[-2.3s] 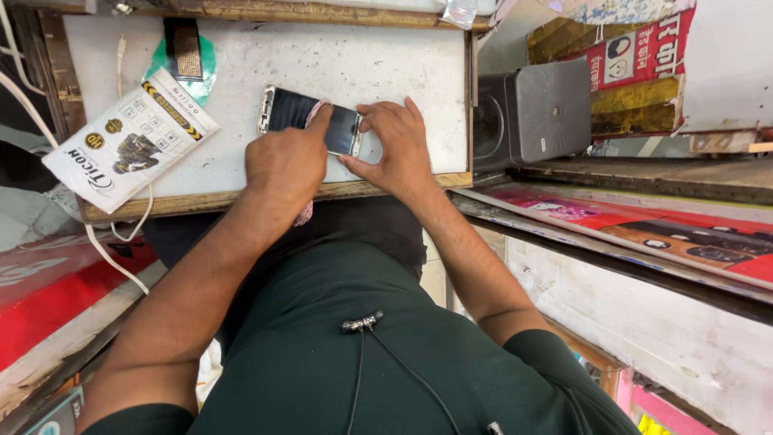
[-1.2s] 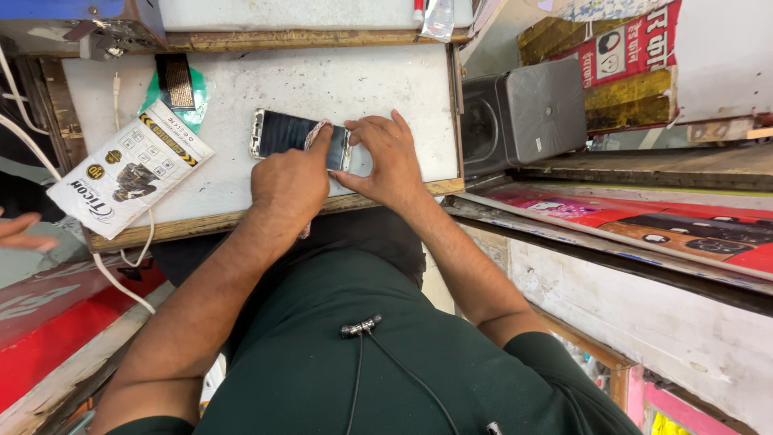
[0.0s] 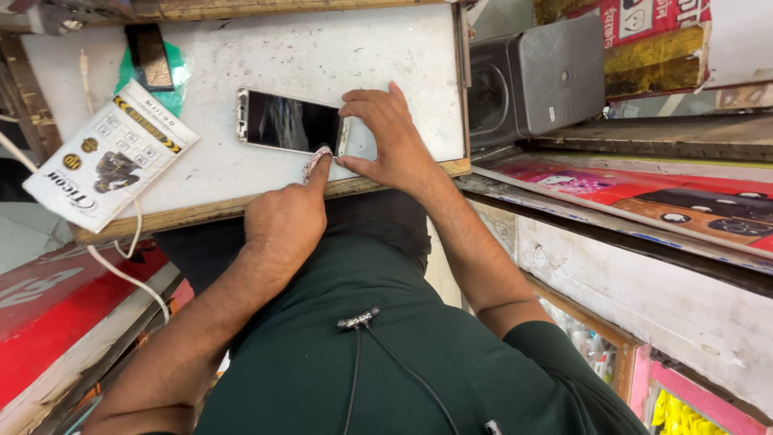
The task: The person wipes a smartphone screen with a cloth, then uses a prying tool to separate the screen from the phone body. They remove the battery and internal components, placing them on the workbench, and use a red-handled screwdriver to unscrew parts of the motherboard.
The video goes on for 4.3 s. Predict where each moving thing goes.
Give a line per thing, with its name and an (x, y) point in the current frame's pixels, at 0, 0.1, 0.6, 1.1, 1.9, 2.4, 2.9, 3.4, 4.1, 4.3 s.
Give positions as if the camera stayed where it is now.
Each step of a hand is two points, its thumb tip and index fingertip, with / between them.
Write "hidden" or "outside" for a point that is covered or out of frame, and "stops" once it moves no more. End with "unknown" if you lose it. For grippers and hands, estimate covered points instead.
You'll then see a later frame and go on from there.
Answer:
white smartphone: (291, 123) (295, 130) (275, 147) (258, 177) (229, 181) (242, 210) (286, 261) (271, 253) (251, 252) (242, 250)
pink patterned cloth: (318, 162) (321, 153) (310, 174) (300, 182) (262, 243) (243, 272) (228, 298) (151, 275) (168, 297) (171, 293)
left hand: (315, 190)/(328, 150) (320, 182)/(333, 144) (311, 200)/(323, 161) (305, 209)/(311, 167) (229, 196)/(253, 183) (235, 224)/(255, 228) (231, 292)/(231, 286) (162, 289)/(138, 302) (143, 292)/(140, 287) (142, 288)/(145, 279)
right hand: (319, 157)/(317, 90) (322, 166)/(315, 100) (301, 172)/(298, 107) (286, 197)/(283, 145) (263, 219)/(279, 171) (291, 176)/(240, 141) (313, 224)/(270, 190) (294, 208)/(246, 179) (273, 208)/(226, 180) (261, 202)/(212, 173)

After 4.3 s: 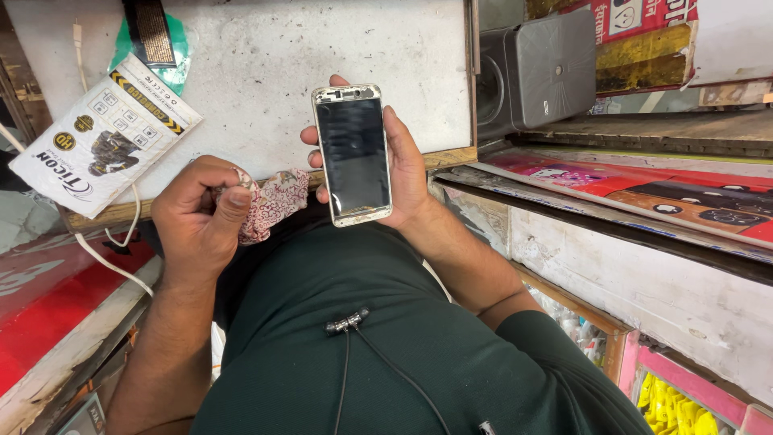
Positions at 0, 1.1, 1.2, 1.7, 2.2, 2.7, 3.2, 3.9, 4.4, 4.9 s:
white smartphone: (353, 156) (331, 117) (330, 117) (331, 123) (331, 125) (339, 123) (345, 119) (353, 119) (360, 118) (367, 105)
pink patterned cloth: (271, 203) (278, 188) (279, 189) (281, 193) (282, 194) (290, 191) (296, 187) (306, 185) (326, 161) (346, 137)
left hand: (246, 192)/(240, 187) (276, 159)/(271, 155) (277, 160)/(272, 156) (280, 163)/(275, 159) (279, 164)/(277, 160) (289, 162)/(286, 158) (298, 158)/(294, 153) (306, 155)/(303, 148) (336, 128)/(339, 84) (344, 175)/(358, 135)
right hand: (387, 94)/(325, 63) (344, 25)/outside (346, 26)/outside (345, 33)/(280, 9) (344, 37)/(280, 12) (352, 33)/(287, 11) (359, 32)/(294, 10) (372, 27)/(303, 4) (384, 38)/(320, 13) (401, 18)/(323, 6)

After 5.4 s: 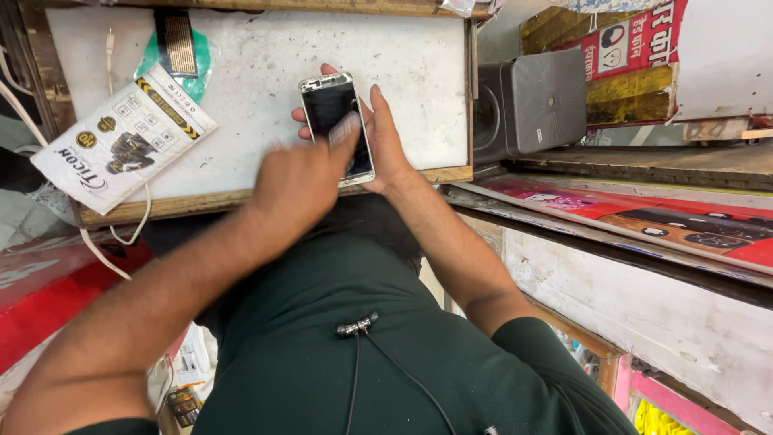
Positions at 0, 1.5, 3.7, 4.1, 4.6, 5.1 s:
white smartphone: (337, 128) (344, 126) (382, 84) (334, 94) (342, 97) (315, 48)
pink patterned cloth: (343, 128) (277, 167) hidden hidden hidden hidden
left hand: (337, 152)/(362, 110) (272, 122)/(279, 92) unknown
right hand: (367, 25)/(281, 8) (330, 41)/(304, 10) (394, 115)/(387, 64) (345, 141)/(342, 89) (364, 94)/(359, 62) (350, 97)/(335, 59)

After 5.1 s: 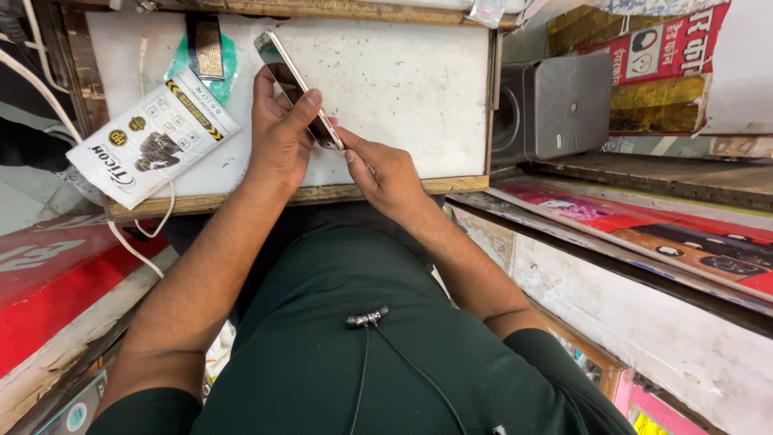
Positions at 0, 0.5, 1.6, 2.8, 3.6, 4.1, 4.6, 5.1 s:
white smartphone: (298, 92) (303, 91) (312, 103) (324, 112) (327, 119) (337, 129) (335, 123) (343, 133)
left hand: (329, 71)/(294, 34) (338, 79)/(294, 40) (358, 104)/(314, 46) (378, 137)/(316, 37) (365, 151)/(313, 47) (360, 158)/(321, 64) (341, 147)/(333, 55) (319, 138)/(369, 87)
right hand: (333, 140)/(318, 102) (347, 145)/(336, 120) (340, 142)/(333, 101) (339, 117)/(333, 97) (340, 103)/(333, 86) (366, 122)/(353, 99) (368, 123)/(350, 99) (371, 128)/(354, 98)

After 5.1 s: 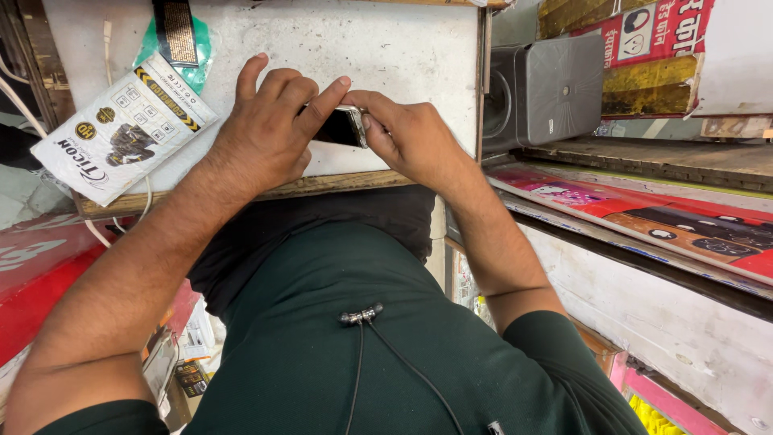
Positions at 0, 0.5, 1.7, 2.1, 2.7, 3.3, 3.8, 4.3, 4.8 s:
white smartphone: (329, 126) (302, 93) (320, 102) (327, 110) (326, 97) (329, 88) (348, 96) stops
left hand: (304, 131)/(354, 76) (286, 73)/(249, 2) (318, 59)/(303, 56) (325, 65)/(316, 62) (356, 100)/outside (377, 122)/(292, 1) (374, 133)/(327, 14) (359, 138)/(344, 28) (350, 147)/(365, 55)
right hand: (358, 119)/(339, 88) (353, 81)/(336, 53) (344, 120)/(313, 85) (329, 114)/(301, 70) (324, 83)/(303, 36) (355, 118)/(334, 55) (360, 96)/(351, 42) (351, 107)/(342, 51) (352, 118)/(342, 51)

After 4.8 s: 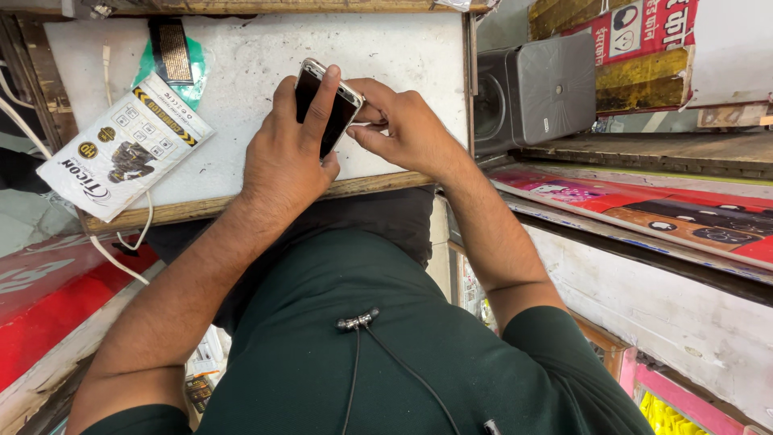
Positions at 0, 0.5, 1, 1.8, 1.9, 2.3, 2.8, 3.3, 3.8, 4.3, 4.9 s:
white smartphone: (327, 106) (327, 94) (335, 111) (311, 100) (308, 96) (303, 102) (298, 106) (316, 76) (323, 69) (326, 71) (316, 77)
gold phone back cover: hidden hidden hidden hidden hidden hidden (275, 70) (284, 71) (249, 58) (219, 66) (196, 49)
left hand: (334, 156)/(336, 68) (339, 134)/(312, 42) (324, 174)/(322, 96) (283, 103)/(289, 63) (280, 91)/(287, 61) (271, 94)/(279, 67) (261, 74)/(273, 49) (299, 90)/(293, 34) (264, 64)/(250, 5) (232, 92)/(193, 43) (335, 65)/outside
right hand: (328, 128)/(314, 66) (319, 93)/(330, 7) (289, 129)/outside (284, 131)/(290, 10) (283, 132)/(283, 13) (285, 133)/(276, 17) (280, 136)/(263, 23) (287, 117)/outside outside outside outside

